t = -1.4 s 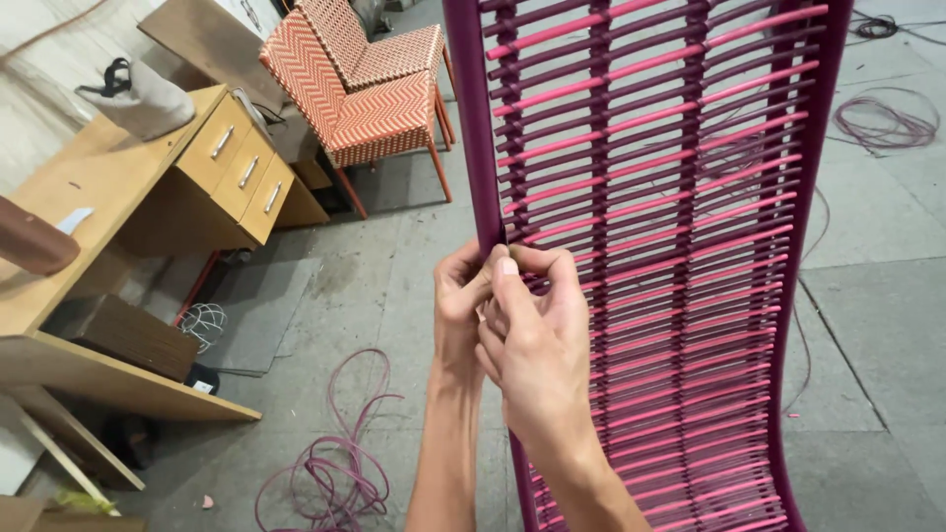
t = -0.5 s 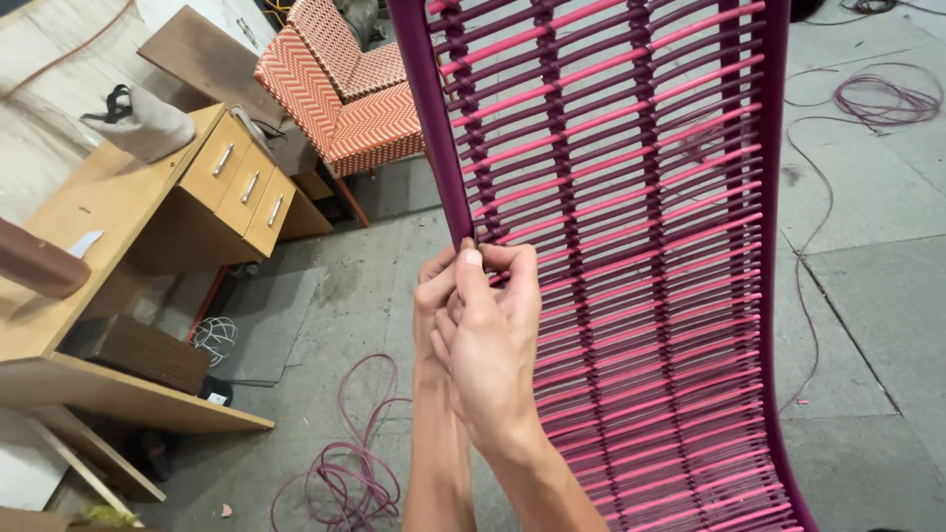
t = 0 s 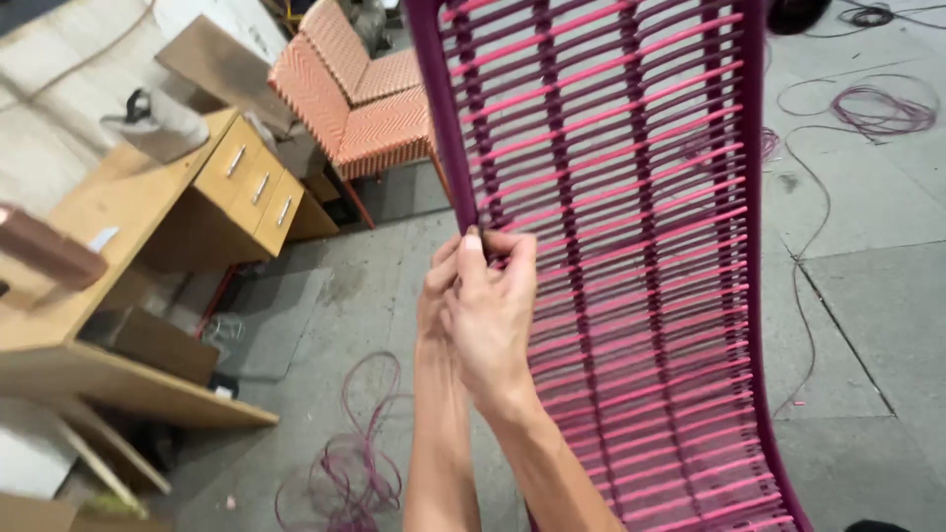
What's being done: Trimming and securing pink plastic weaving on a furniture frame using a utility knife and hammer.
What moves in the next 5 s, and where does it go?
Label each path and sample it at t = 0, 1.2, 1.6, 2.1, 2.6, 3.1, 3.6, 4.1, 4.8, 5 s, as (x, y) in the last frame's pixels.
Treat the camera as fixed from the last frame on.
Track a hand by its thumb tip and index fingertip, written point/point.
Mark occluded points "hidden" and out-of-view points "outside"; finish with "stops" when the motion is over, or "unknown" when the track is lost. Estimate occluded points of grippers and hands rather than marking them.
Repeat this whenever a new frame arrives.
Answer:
purple and pink woven chair: (618, 254) (608, 256) (609, 254) (598, 250) (600, 251) (592, 247) (588, 244) (580, 249) (594, 245) (588, 245)
left hand: (461, 244)/(479, 237) (469, 236)/(481, 233) (466, 235)/(481, 235) (462, 234)/(475, 232) (460, 240)/(477, 237) (455, 238)/(469, 244) (457, 230)/(472, 233) (447, 228)/(455, 226) (455, 234)/(472, 233) (451, 225)/(466, 224)
right hand: (471, 240)/(474, 244) (470, 232)/(469, 244) (465, 235)/(469, 243) (464, 239)/(458, 244) (460, 230)/(462, 244) (454, 217)/(454, 232) (448, 206)/(450, 222) (438, 236)/(445, 238) (450, 219)/(455, 233) (450, 208)/(455, 226)

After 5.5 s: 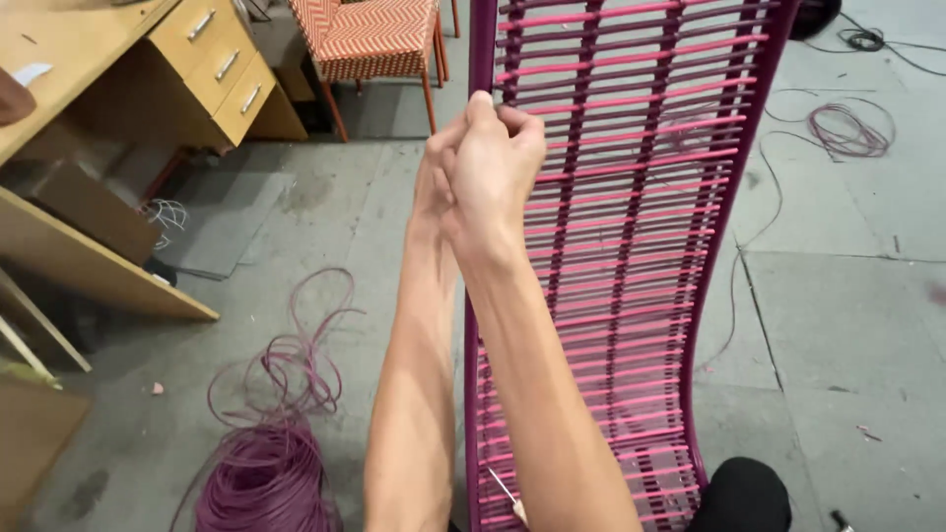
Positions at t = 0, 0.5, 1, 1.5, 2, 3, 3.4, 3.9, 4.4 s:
purple and pink woven chair: (609, 185) (615, 179) (621, 178) (602, 182) (540, 179) (454, 189) (470, 194) (476, 183) (476, 183)
wooden-handled utility knife: hidden hidden hidden hidden (549, 119) (516, 98) (526, 100) (583, 107) (563, 197)
left hand: (481, 126)/(495, 128) (493, 110)/(507, 106) (496, 117)/(507, 128) (483, 117)/(511, 126) (476, 155)/(491, 148) (449, 103)/(472, 147) (463, 112)/(480, 151) (456, 125)/(465, 136) (546, 163)/(549, 191)
right hand: (481, 94)/(487, 110) (492, 112)/(501, 114) (490, 126)/(504, 121) (497, 94)/(496, 129) (530, 139)/(527, 75) (512, 85)/(496, 75) (520, 96)/(509, 79) (578, 100)/(592, 83) (579, 197)/(565, 190)

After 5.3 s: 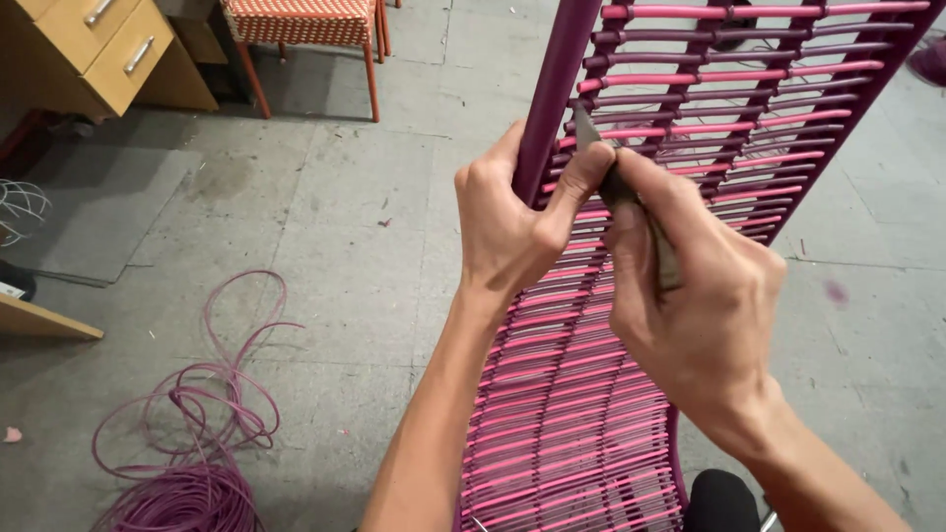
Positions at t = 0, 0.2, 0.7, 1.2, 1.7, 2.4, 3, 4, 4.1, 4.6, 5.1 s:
purple and pink woven chair: (636, 244) (624, 243) (625, 248) (630, 249) (637, 246) (636, 243) (653, 228) (675, 226) (675, 227) (692, 217) (720, 234)
wooden-handled utility knife: (624, 195) (620, 192) (609, 194) (601, 193) (596, 192) (591, 195) (574, 150) hidden hidden hidden (606, 333)
left hand: (613, 151)/(582, 147) (610, 149)/(578, 154) (600, 142)/(577, 155) (602, 139)/(582, 153) (600, 140)/(577, 155) (596, 142)/(574, 168) (591, 166)/(576, 164) (566, 175)/(569, 161) (561, 150)/(557, 151) (556, 153)/(556, 153) (477, 166)/(469, 138)
right hand: (626, 201)/(623, 149) (625, 200)/(624, 143) (610, 203)/(619, 141) (612, 213)/(628, 149) (609, 208)/(627, 146) (604, 212)/(618, 151) (546, 187)/(602, 139) (558, 140)/(600, 105) (556, 161)/(604, 104) (546, 180)/(580, 139) (610, 361)/(630, 312)

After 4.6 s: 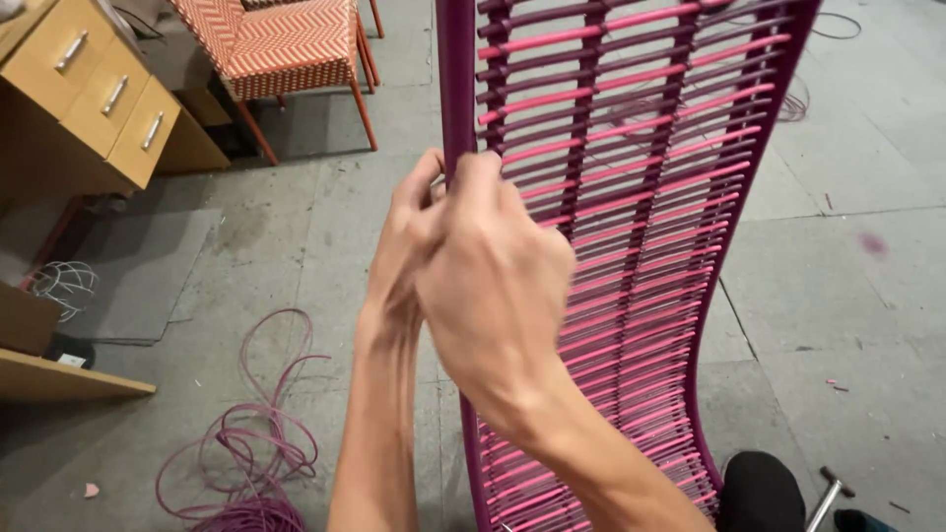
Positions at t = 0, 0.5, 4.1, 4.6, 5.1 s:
purple and pink woven chair: (606, 222) (644, 211) stops
wooden-handled utility knife: hidden (560, 345) outside stops
left hand: (473, 182)/(478, 180) (393, 206)/(396, 179) unknown
right hand: (451, 211)/(473, 170) (538, 368)/(550, 319) unknown

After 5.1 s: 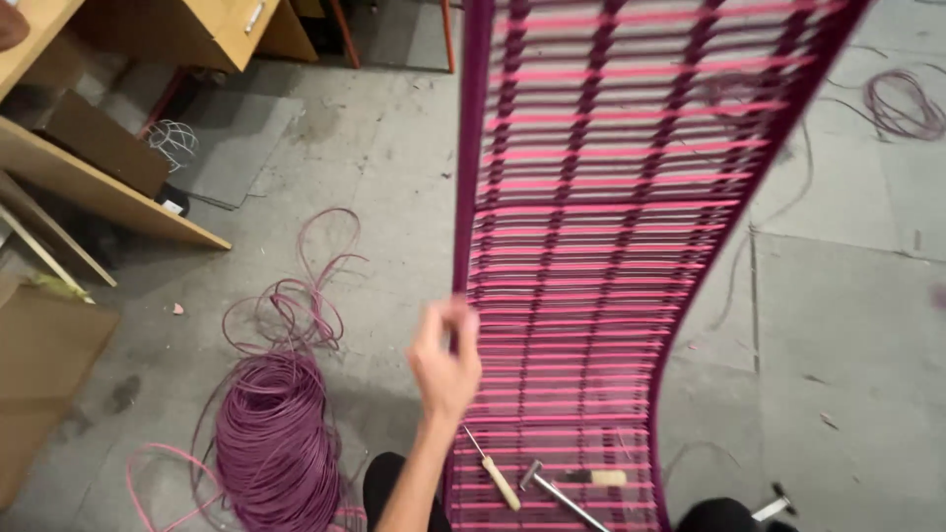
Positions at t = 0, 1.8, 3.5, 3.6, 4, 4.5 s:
purple and pink woven chair: (591, 229) (549, 272) (554, 286) (555, 272) (566, 284) (570, 282)
left hand: (472, 317)/(466, 311) (448, 128)/(446, 96) (459, 128)/(455, 128) (458, 130)/(453, 130) (466, 144)/(454, 136) (466, 149)/(467, 138)
right hand: (724, 517)/(722, 482) (475, 118)/(489, 42) unknown

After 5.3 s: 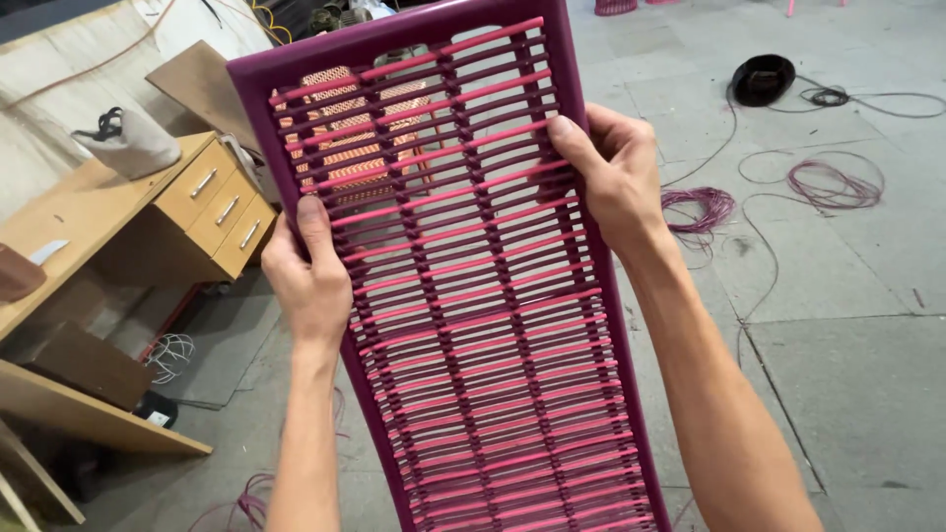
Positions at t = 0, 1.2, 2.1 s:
purple and pink woven chair: (485, 328) (473, 323) (465, 325)
left hand: (308, 201)/(331, 215) (326, 196)/(336, 202) (280, 124)/(333, 141)
right hand: (564, 122)/(538, 126) (554, 95)/(543, 122) (565, 35)/(536, 101)

